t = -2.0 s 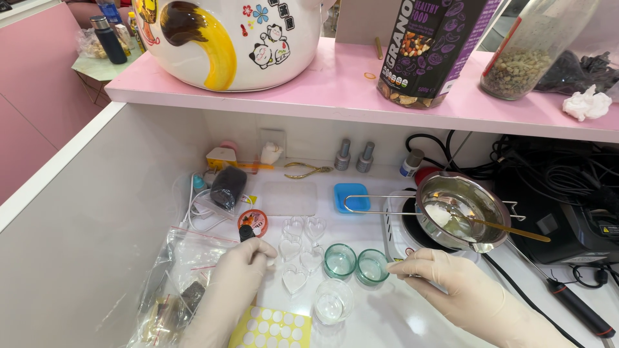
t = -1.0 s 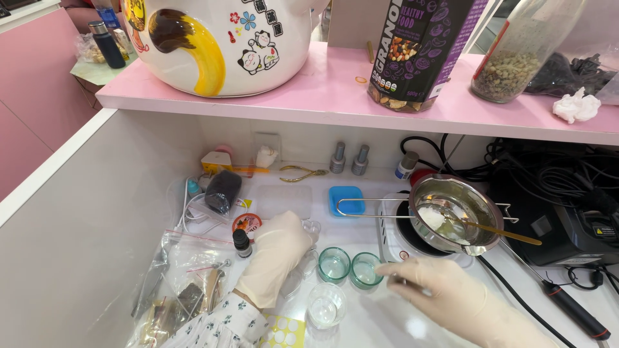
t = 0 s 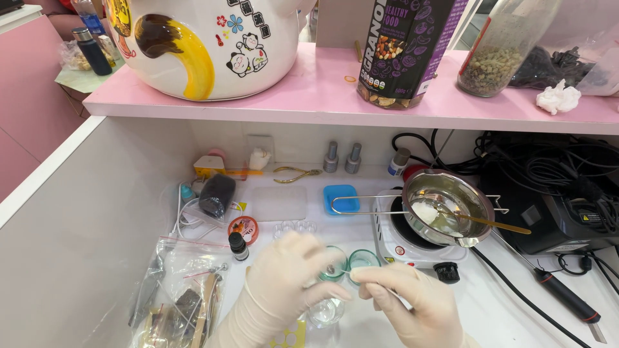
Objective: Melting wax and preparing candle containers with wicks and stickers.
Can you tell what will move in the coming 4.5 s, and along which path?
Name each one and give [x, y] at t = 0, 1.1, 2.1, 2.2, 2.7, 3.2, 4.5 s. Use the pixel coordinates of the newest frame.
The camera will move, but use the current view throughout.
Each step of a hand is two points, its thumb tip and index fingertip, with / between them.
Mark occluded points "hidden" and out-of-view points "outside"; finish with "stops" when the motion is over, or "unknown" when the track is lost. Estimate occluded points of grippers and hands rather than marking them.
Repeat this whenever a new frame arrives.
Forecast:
clear glass candle jar: [326, 310] [326, 310] [322, 303] [323, 303] [325, 305] [323, 302] [308, 298]
white candle wick with metal base: [340, 272] [366, 270] [321, 300] [321, 302] [321, 301] [319, 297] [307, 299]
left hand: [351, 299]/[340, 255] [319, 240]/[320, 225] [335, 325]/[328, 278] [336, 324]/[329, 278] [338, 328]/[331, 280] [336, 325]/[330, 277] outside/[292, 263]
right hand: [366, 291]/[359, 275] [408, 290]/[399, 275] [347, 306]/[335, 298] [343, 308]/[332, 300] [342, 311]/[331, 303] [324, 292]/[317, 281] [328, 301]/[311, 286]

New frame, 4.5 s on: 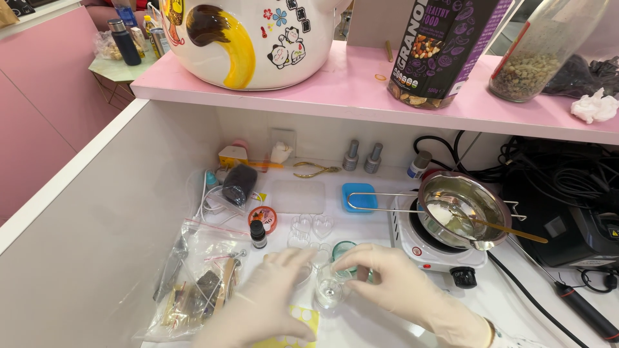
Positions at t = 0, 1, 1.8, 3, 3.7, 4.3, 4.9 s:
wooden wick-centering stick: [272, 269] [272, 269] [285, 244] [347, 251] [337, 255] [332, 253] [327, 260]
left hand: [306, 339]/[315, 251] [260, 267]/[254, 270] [271, 251]/[265, 257] [345, 276]/[342, 265] [348, 278]/[345, 266] [323, 260]/[327, 258] [309, 270]/[313, 252]
right hand: [352, 289]/[336, 274] [359, 261]/[343, 256] [358, 256]/[344, 250] [394, 256]/[387, 250] [380, 260]/[373, 257] [368, 259]/[361, 257] [358, 265]/[357, 267]

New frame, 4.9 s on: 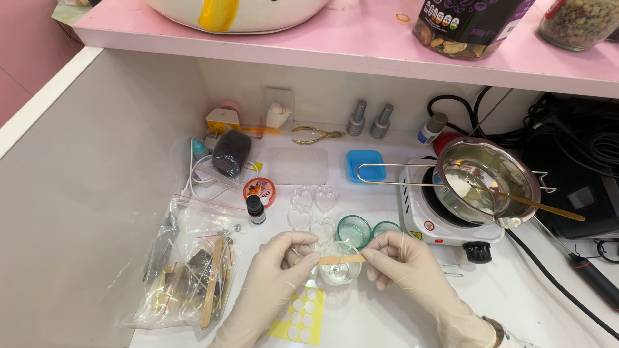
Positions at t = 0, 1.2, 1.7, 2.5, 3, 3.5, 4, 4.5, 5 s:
long gold stirring spoon: [532, 204] [532, 204] [532, 204] [547, 198] [552, 197] [560, 197] [554, 195] [559, 195] [560, 195]
left hand: [314, 264]/[317, 243] [288, 241]/[289, 274] [233, 259]/[250, 273] [486, 335]/[488, 272] [483, 332]/[486, 278] [482, 295]/[491, 274] [487, 280]/[490, 276] [486, 271]/[492, 270] [485, 268]/[496, 264]
right hand: [369, 255]/[367, 257] [383, 241]/[373, 254] [606, 227]/[608, 220] [604, 213]/[601, 196] outside outside outside outside outside

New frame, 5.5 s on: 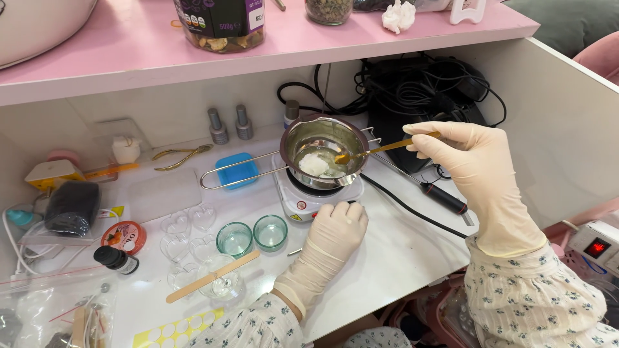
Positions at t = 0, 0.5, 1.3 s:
long gold stirring spoon: [387, 147] [372, 143] [349, 142]
left hand: [355, 222]/[360, 216] [285, 190]/[281, 162] [251, 175]/[236, 158]
right hand: [419, 143]/[412, 127] [413, 132]/[402, 124] [369, 141]/[361, 133]

